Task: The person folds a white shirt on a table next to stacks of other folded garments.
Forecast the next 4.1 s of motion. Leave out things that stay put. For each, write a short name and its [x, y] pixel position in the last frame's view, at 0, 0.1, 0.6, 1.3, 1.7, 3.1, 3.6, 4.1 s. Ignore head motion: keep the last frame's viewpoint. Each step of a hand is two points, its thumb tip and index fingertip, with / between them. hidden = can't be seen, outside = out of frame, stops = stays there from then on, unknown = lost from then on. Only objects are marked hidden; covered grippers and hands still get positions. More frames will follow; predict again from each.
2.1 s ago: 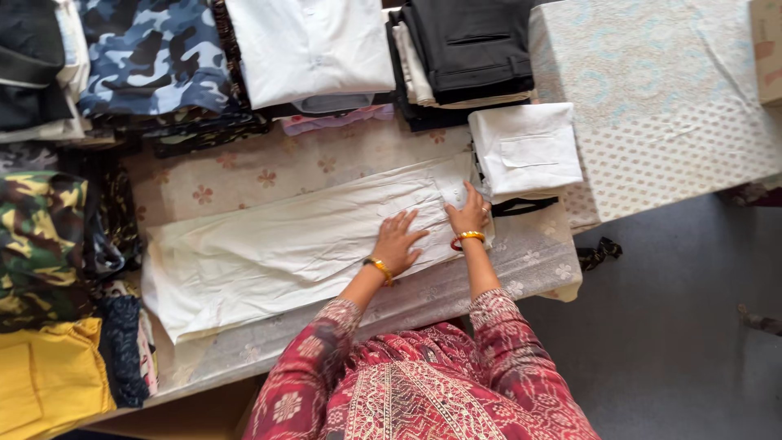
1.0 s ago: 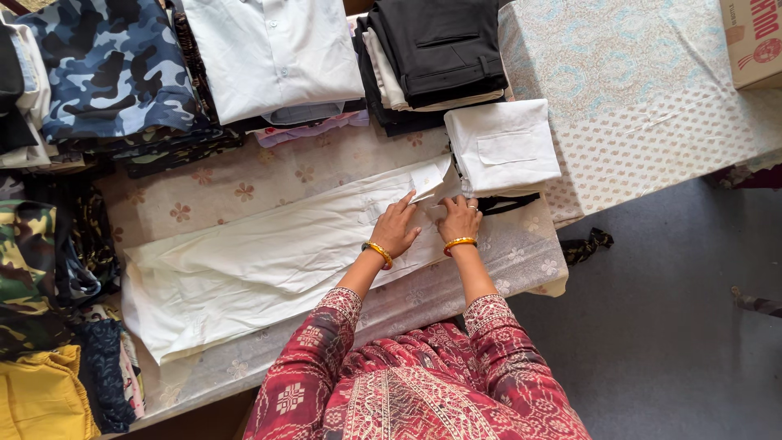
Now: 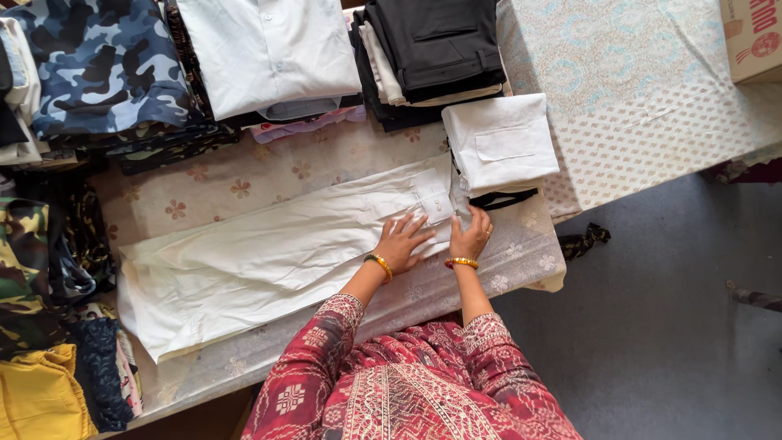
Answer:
white collared shirt: [291, 257] [293, 256] [298, 255] [278, 261] [281, 265] stops
left hand: [421, 259]/[434, 233] [421, 253]/[427, 226] [429, 237]/[424, 212] [377, 222]/[378, 217] [375, 222]/[374, 216] [364, 227]/[355, 228] [406, 228]/[397, 198] [373, 230]/[355, 200]
right hand: [456, 220]/[467, 210] [449, 215]/[474, 203] [442, 211]/[467, 198] [397, 265]/[389, 241] [425, 251]/[424, 244] [384, 253]/[383, 224] [380, 263]/[378, 228] [399, 249]/[396, 230]

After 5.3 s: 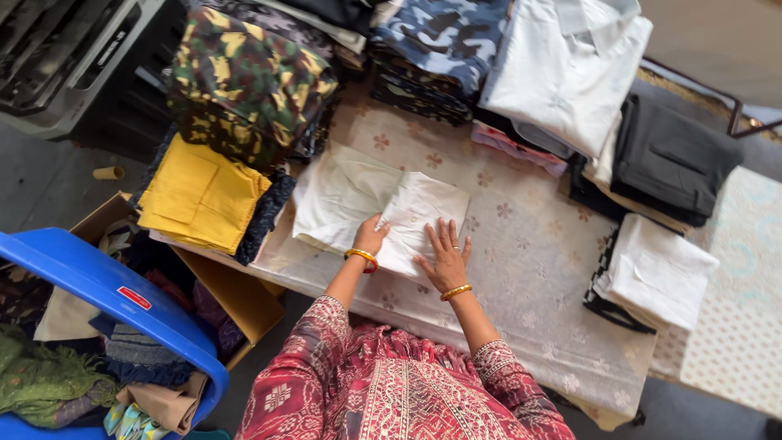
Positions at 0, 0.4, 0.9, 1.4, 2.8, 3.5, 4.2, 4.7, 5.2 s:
white collared shirt: [382, 214] [357, 203] [337, 202] [332, 207] [434, 208] [434, 228] [429, 222] stops
left hand: [389, 226]/[388, 215] [318, 200]/[315, 191] [299, 219]/[285, 198] [300, 226]/[303, 228] [371, 242]/[385, 243] [393, 210]/[400, 203] [429, 195]/[433, 169] [426, 182]/[424, 151] [392, 235]/[396, 208]
right hand: [414, 259]/[428, 225] [353, 234]/[359, 199] [335, 172]/[335, 147] [322, 152]/[324, 141] [475, 280]/[465, 266] [462, 232]/[478, 207] [433, 203]/[446, 178] [452, 196]/[469, 173] [453, 245]/[463, 220]

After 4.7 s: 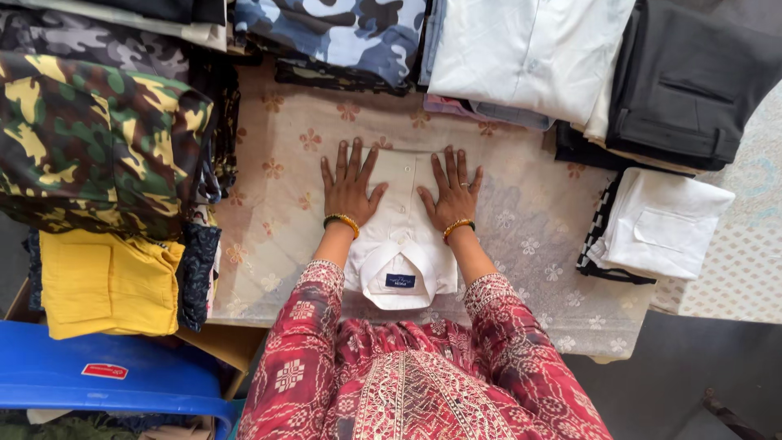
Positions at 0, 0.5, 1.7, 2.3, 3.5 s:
white collared shirt: [400, 226] [400, 226] [415, 248] [413, 249] [426, 264]
left hand: [385, 184]/[374, 146] [363, 254]/[359, 224] [366, 285]/[357, 266] [372, 313]/[371, 293] [382, 274]/[380, 247]
right hand: [420, 188]/[435, 154] [434, 239]/[439, 208] [454, 288]/[472, 267] [446, 311]/[453, 284] [466, 285]/[456, 261]

